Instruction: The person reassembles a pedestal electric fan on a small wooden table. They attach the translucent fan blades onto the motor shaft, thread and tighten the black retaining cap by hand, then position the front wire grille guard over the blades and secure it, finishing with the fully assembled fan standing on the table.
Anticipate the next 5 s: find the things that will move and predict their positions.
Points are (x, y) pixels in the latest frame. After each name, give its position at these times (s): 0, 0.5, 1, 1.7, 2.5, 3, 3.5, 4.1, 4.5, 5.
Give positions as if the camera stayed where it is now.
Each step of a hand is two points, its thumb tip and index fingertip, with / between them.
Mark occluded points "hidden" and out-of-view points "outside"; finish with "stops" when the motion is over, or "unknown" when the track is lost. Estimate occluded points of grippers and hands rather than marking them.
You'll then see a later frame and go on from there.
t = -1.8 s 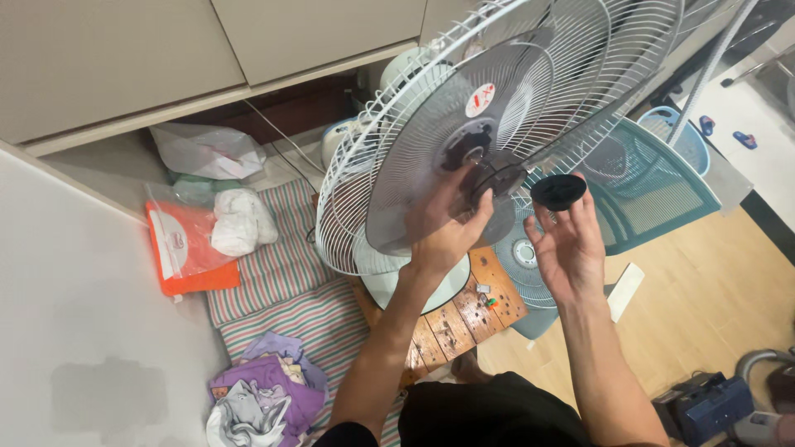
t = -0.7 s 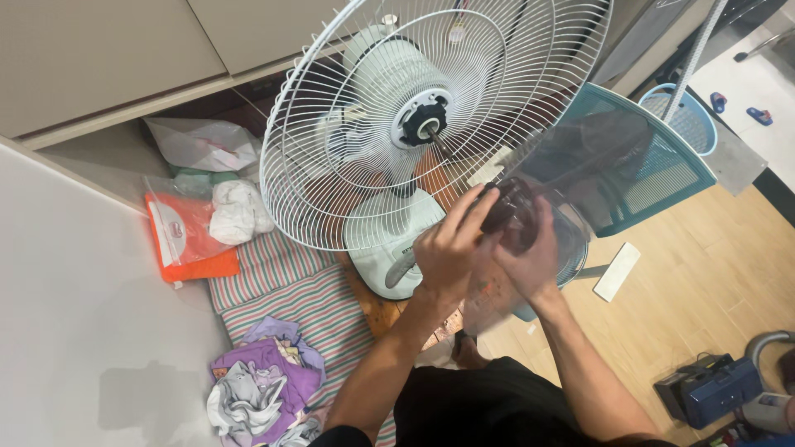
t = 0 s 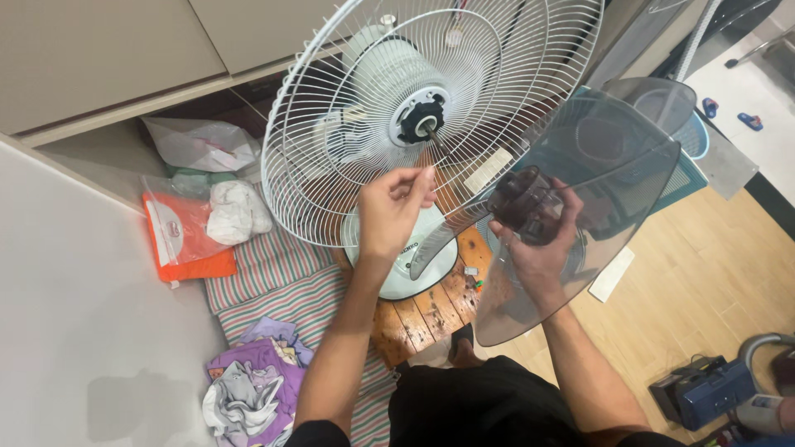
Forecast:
translucent gray fan blades: (525, 205) (510, 198) (507, 196) (486, 200) (479, 188) (479, 177) (475, 174) (472, 175) (462, 174) (463, 165)
black retaining cap: (537, 227) (521, 221) (517, 220) (503, 231) (502, 216) (500, 203) (496, 200) (493, 199) (484, 199) (485, 194)
left hand: (433, 168)/(436, 166) (432, 145)/(447, 150) (429, 149)/(444, 162) (468, 188)/(480, 177) (458, 182)/(467, 166) (432, 146)/(445, 155) (431, 148)/(445, 152) (372, 202)/(375, 185) (280, 211)/(227, 174) (300, 195)/(281, 150)
right hand: (491, 225)/(549, 182) (477, 224)/(537, 186) (478, 221)/(537, 186) (475, 228)/(519, 185) (464, 218)/(488, 178) (461, 201)/(497, 166) (454, 198)/(491, 163) (443, 198)/(483, 168) (437, 193)/(480, 161) (442, 194)/(481, 158)

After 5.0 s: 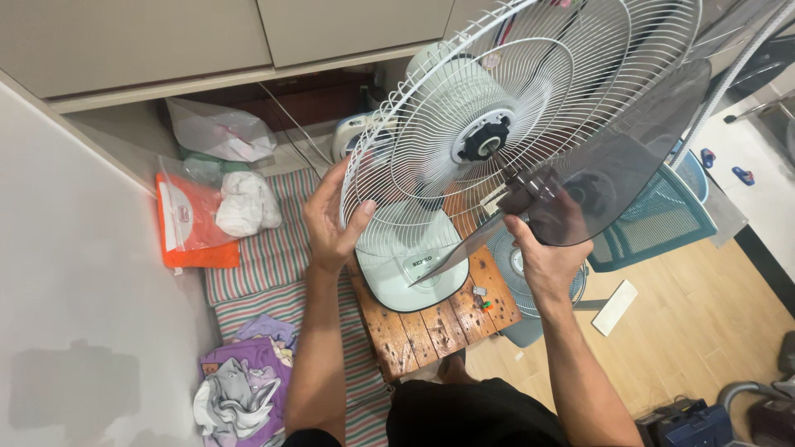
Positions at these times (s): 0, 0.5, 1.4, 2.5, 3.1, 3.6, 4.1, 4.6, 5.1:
translucent gray fan blades: (530, 194) (526, 190) (514, 185) (499, 164) (508, 167) (507, 156) (507, 156) (505, 158) (539, 161)
black retaining cap: (550, 225) (546, 223) (531, 222) (520, 207) (546, 220) (518, 173) (518, 174) (518, 177) (525, 174)
left hand: (370, 204)/(355, 157) (369, 202)/(360, 157) (351, 218)/(367, 152) (350, 216)/(330, 155) (488, 212)/(460, 178) (492, 193)/(483, 165) (489, 191)/(482, 167) (483, 191)/(472, 181) (532, 206)/(532, 184)
right hand: (506, 220)/(549, 188) (505, 218)/(547, 185) (491, 205)/(545, 178) (479, 197)/(537, 161) (573, 212)/(558, 193) (495, 183)/(528, 183) (497, 199)/(524, 176) (503, 202)/(530, 177) (508, 199)/(541, 176)

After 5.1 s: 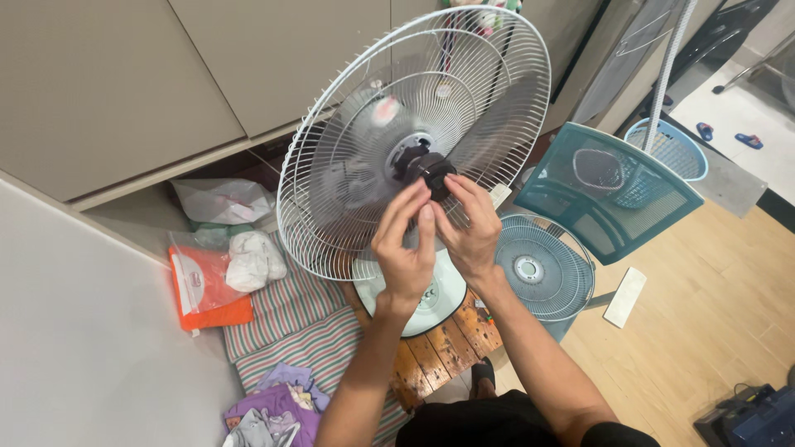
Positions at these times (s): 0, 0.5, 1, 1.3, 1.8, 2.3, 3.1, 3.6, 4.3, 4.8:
left hand: (428, 204)/(426, 186) (424, 249)/(406, 226) (429, 247)/(437, 226) (416, 250)/(423, 235) (431, 249)/(398, 204) (411, 238)/(424, 228) (435, 248)/(441, 231) (413, 219)/(379, 185) (416, 184)/(412, 178) (416, 186)/(412, 179)

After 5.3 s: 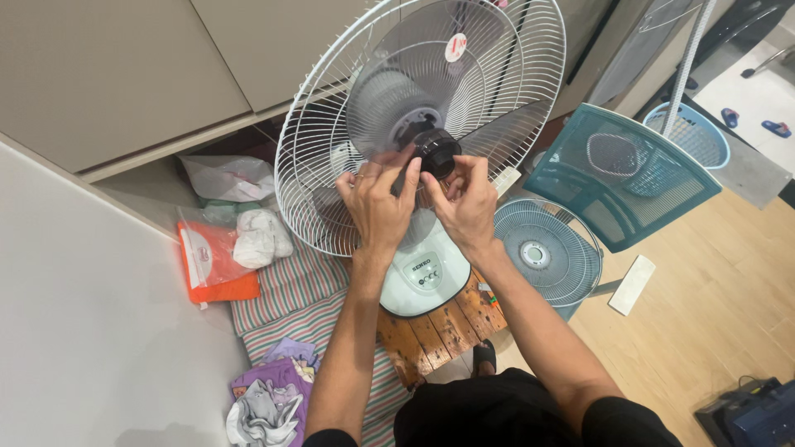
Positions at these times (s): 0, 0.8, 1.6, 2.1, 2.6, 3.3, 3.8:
left hand: (418, 165)/(409, 149) (414, 164)/(412, 139) (413, 163)/(414, 137) (416, 162)/(415, 138) (420, 199)/(398, 178) (541, 239)/(534, 237) (579, 235)/(570, 236)
right hand: (425, 176)/(458, 159) (422, 169)/(450, 162) (423, 175)/(447, 165) (424, 179)/(449, 167) (455, 187)/(478, 167) (572, 241)/(574, 247) (579, 273)/(581, 274)

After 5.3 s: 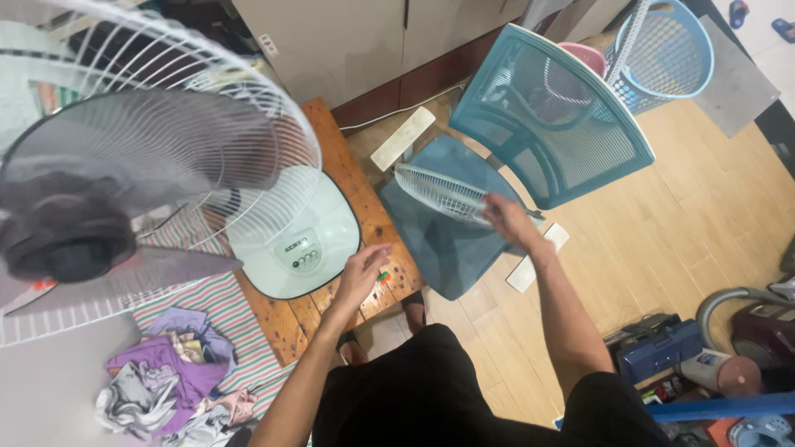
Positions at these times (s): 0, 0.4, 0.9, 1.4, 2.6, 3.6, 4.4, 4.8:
round front wire grille: (453, 197) (461, 220) (428, 239) (423, 244) (428, 206) (411, 218) (421, 224) (432, 230)
left hand: (385, 254)/(391, 245) (409, 263)/(399, 243) (423, 280)/(412, 276) (413, 266)/(416, 262) (442, 300)/(460, 285) (360, 270)/(352, 276) (412, 273)/(410, 278) (423, 256)/(412, 264)
right hand: (478, 208)/(478, 206) (465, 234)/(468, 218) (435, 273)/(455, 250) (428, 248)/(445, 218) (474, 275)/(462, 277) (449, 287)/(448, 263) (408, 289)/(401, 286) (412, 262)/(406, 263)

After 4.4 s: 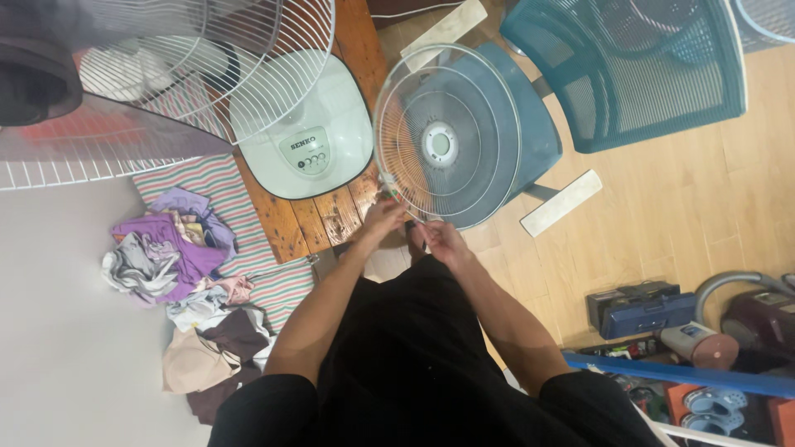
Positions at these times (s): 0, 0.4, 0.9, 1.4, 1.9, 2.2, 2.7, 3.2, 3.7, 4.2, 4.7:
round front wire grille: (441, 142) (451, 148) (454, 159) (441, 159) (431, 158) (432, 158) (429, 151) (431, 153) (432, 158) (446, 163) (441, 165)
left hand: (421, 190)/(418, 196) (437, 175)/(423, 182) (410, 174)/(397, 176) (379, 189)/(373, 171) (368, 198)/(363, 188) (356, 166)/(350, 169) (375, 174)/(355, 172) (357, 171)/(349, 165) (362, 134)/(353, 139) (403, 193)/(388, 183) (376, 188)/(365, 193)
right hand: (414, 207)/(407, 202) (424, 178)/(417, 179) (404, 177)/(397, 199) (360, 204)/(387, 151) (353, 209)/(380, 154) (361, 213)/(379, 158) (348, 180)/(350, 135) (349, 189)/(356, 144) (392, 209)/(389, 177) (382, 185)/(397, 149) (365, 211)/(370, 161)

